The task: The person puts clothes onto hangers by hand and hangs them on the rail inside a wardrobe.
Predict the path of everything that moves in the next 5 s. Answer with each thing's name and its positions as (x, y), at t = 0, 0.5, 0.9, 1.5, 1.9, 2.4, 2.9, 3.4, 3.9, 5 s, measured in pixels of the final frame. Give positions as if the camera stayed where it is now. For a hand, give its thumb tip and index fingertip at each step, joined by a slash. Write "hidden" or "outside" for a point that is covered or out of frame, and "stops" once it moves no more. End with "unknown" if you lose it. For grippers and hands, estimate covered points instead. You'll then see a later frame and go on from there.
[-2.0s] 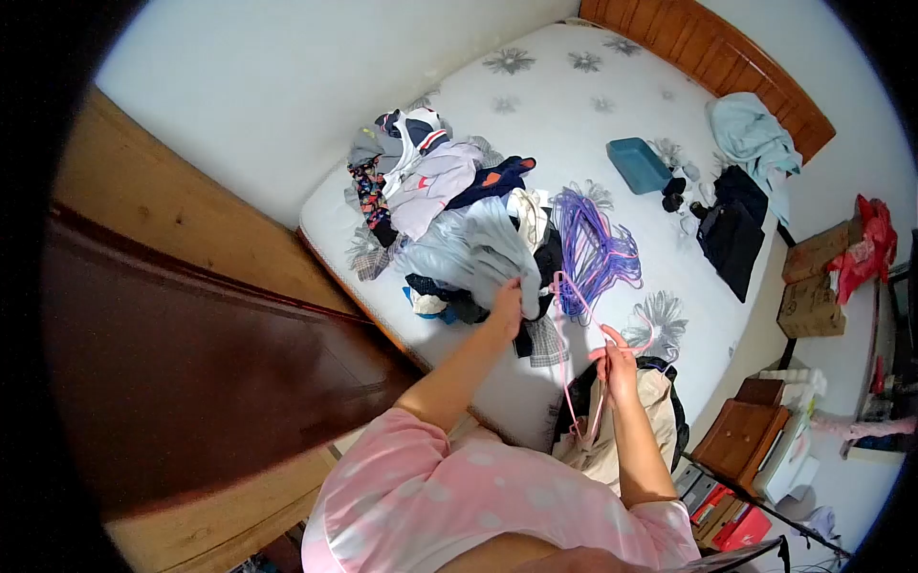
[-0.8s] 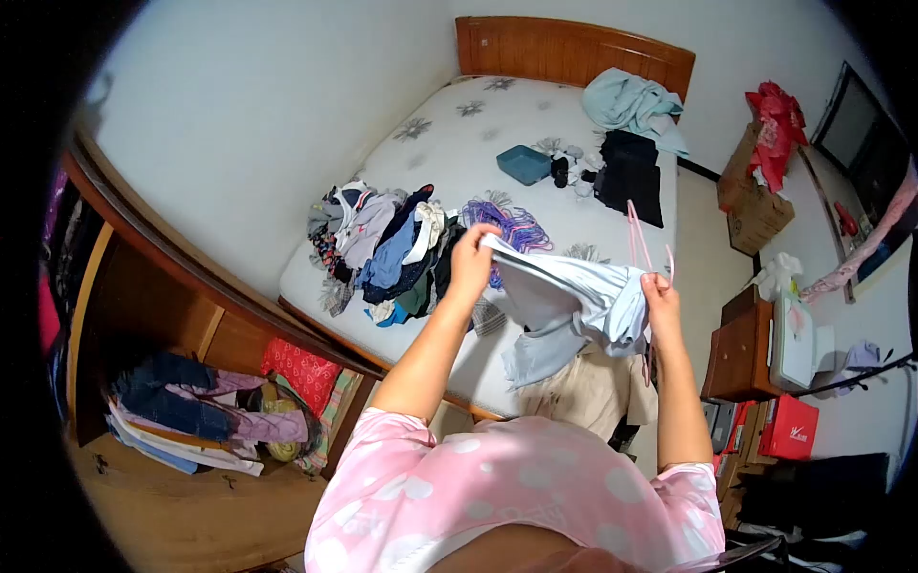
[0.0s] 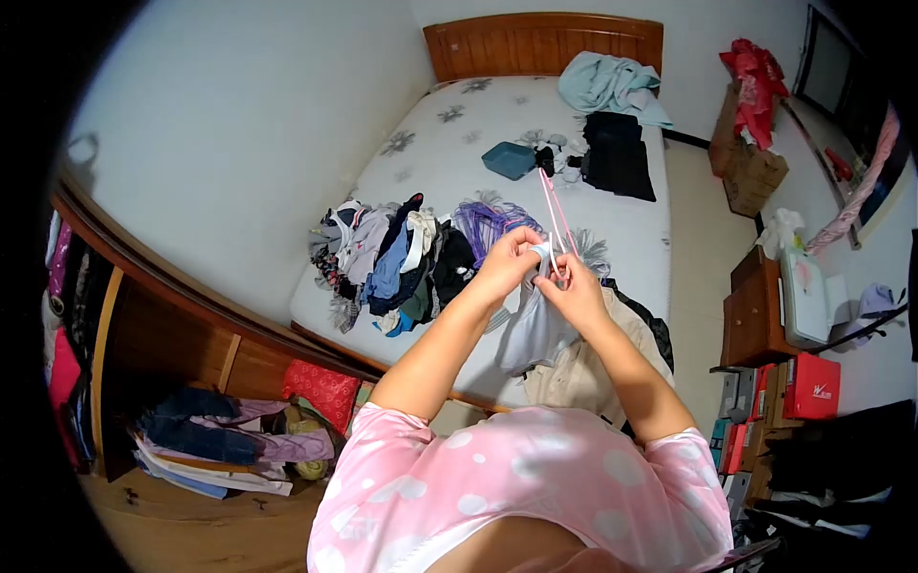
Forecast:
light blue T-shirt: (535, 322) (527, 317) (531, 300) (553, 279) (560, 285) (519, 291) (540, 302) (549, 321) (557, 324) (538, 298)
pink plastic hanger: (559, 236) (552, 230) (612, 237) (663, 173) (649, 214) (626, 273) (582, 285) (593, 283) (609, 270) (531, 224)
left hand: (543, 249)/(542, 245) (527, 245)/(533, 234) (448, 209)/(453, 203) (475, 208)/(467, 208) (495, 210)/(496, 214) (504, 212)/(510, 220) (535, 237)/(535, 227) (553, 259)/(562, 229) (565, 271)/(555, 263) (516, 226)/(514, 225)
right hand: (537, 283)/(553, 272) (536, 274)/(548, 257) (599, 268)/(602, 249) (647, 211)/(652, 189) (638, 234)/(644, 220) (646, 278)/(638, 263) (592, 287)/(584, 283) (591, 279)/(587, 277) (599, 260)/(600, 253) (564, 285)/(562, 274)

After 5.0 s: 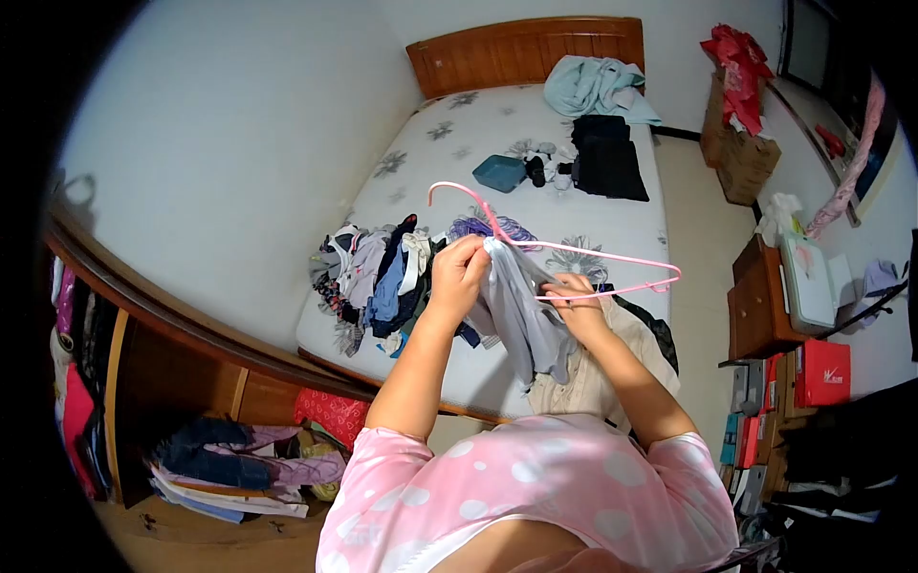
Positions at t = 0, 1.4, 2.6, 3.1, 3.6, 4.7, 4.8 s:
light blue T-shirt: (522, 315) (531, 338) (525, 348) (463, 374) (427, 412) (636, 367) (626, 366)
pink plastic hanger: (505, 245) (504, 275) (517, 259) (447, 295) (411, 304) (680, 284) (662, 292)
left hand: (489, 248)/(488, 247) (488, 283)/(486, 276) (456, 285)/(453, 279) (390, 319)/(388, 313) (393, 396)/(374, 362) (581, 374)/(574, 374) (579, 382)/(569, 383)
right hand: (551, 299)/(547, 289) (583, 294)/(584, 286) (600, 284)/(600, 273) (546, 328)/(560, 329) (518, 392)/(531, 387) (714, 341)/(709, 348) (699, 338)/(697, 345)

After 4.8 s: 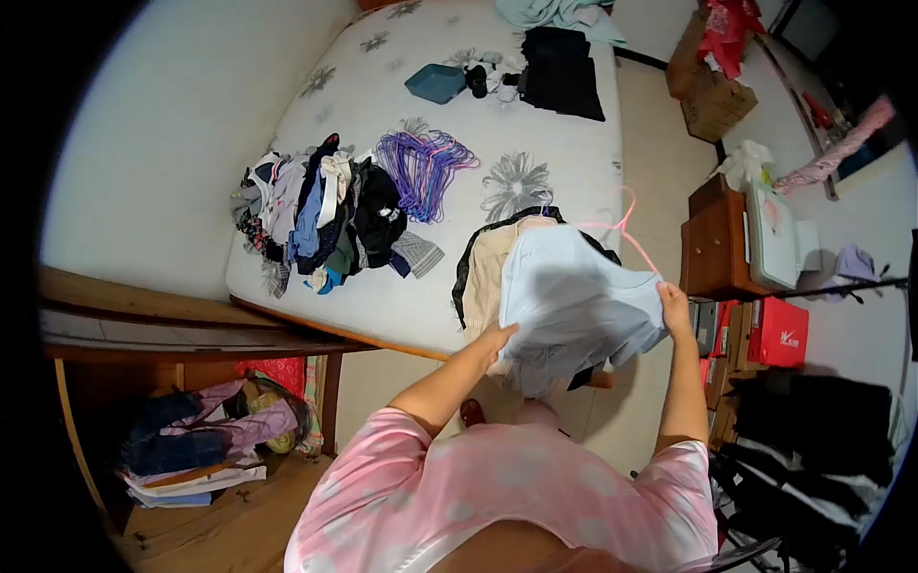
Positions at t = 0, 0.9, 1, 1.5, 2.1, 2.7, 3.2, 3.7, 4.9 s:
light blue T-shirt: (574, 308) (532, 290) (531, 288) (528, 286) (494, 324) (370, 510) outside (247, 535) (147, 469)
pink plastic hanger: (620, 228) (540, 213) (540, 214) (538, 212) (455, 251) (283, 485) (215, 536) (168, 495) (103, 448)
beige shirt on a white hanger: (489, 272) (489, 272) (489, 272) (497, 265) (464, 259) (338, 334) (258, 376) (226, 397) (217, 375)
dark camouflage jacket on a purple hanger: (463, 279) (463, 279) (463, 279) (601, 229) (559, 274) (303, 495) (349, 534) (280, 490) (185, 421)
left hand: (520, 324)/(510, 323) (490, 305)/(483, 309) (490, 303)/(484, 305) (487, 298)/(482, 302) (447, 328)/(438, 319) (343, 483)/(331, 469) (298, 559)/(269, 548) (236, 506)/(216, 496) (127, 457)/(118, 449)
right hand: (659, 285)/(655, 292) (565, 238)/(571, 229) (559, 240)/(565, 232) (556, 229)/(563, 230) (496, 258)/(507, 253) (331, 468)/(340, 460) (247, 532)/(249, 526) (196, 494)/(205, 495) (136, 420)/(141, 422)

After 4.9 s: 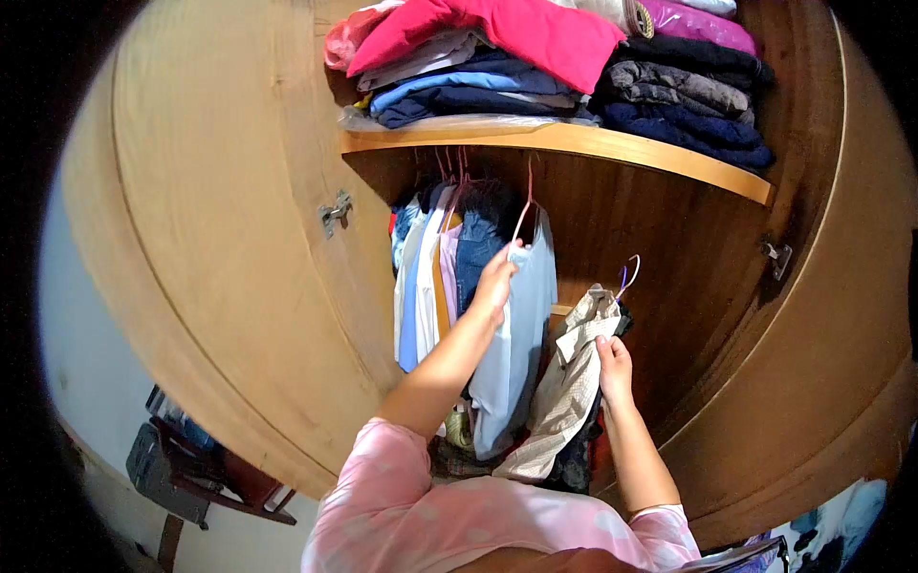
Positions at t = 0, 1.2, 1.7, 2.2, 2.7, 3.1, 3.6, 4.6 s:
light blue T-shirt: (514, 337) (477, 286) (471, 268) stops
pink plastic hanger: (528, 205) (473, 184) stops
beige shirt on a white hanger: (567, 387) (548, 365) (522, 349) (498, 309) (524, 321) (494, 297) (483, 294) (450, 277)
dark camouflage jacket on a purple hanger: (588, 430) (545, 399) (518, 386) (512, 339) (523, 344) (519, 306) (503, 292) (481, 283)
left hand: (513, 270)/(520, 242) (465, 231)/(471, 212) (545, 364)/(532, 309) (514, 344)/(520, 317) (522, 341)/(537, 316) (498, 251)/(513, 233) (488, 227)/(490, 219) (489, 284)/(490, 271)
right hand: (599, 339)/(596, 350) (573, 316)/(572, 330) (541, 300)/(539, 306) (524, 331)/(536, 312) (540, 343)/(549, 313) (552, 277)/(552, 244) (526, 230)/(528, 209) (521, 285)/(521, 261)

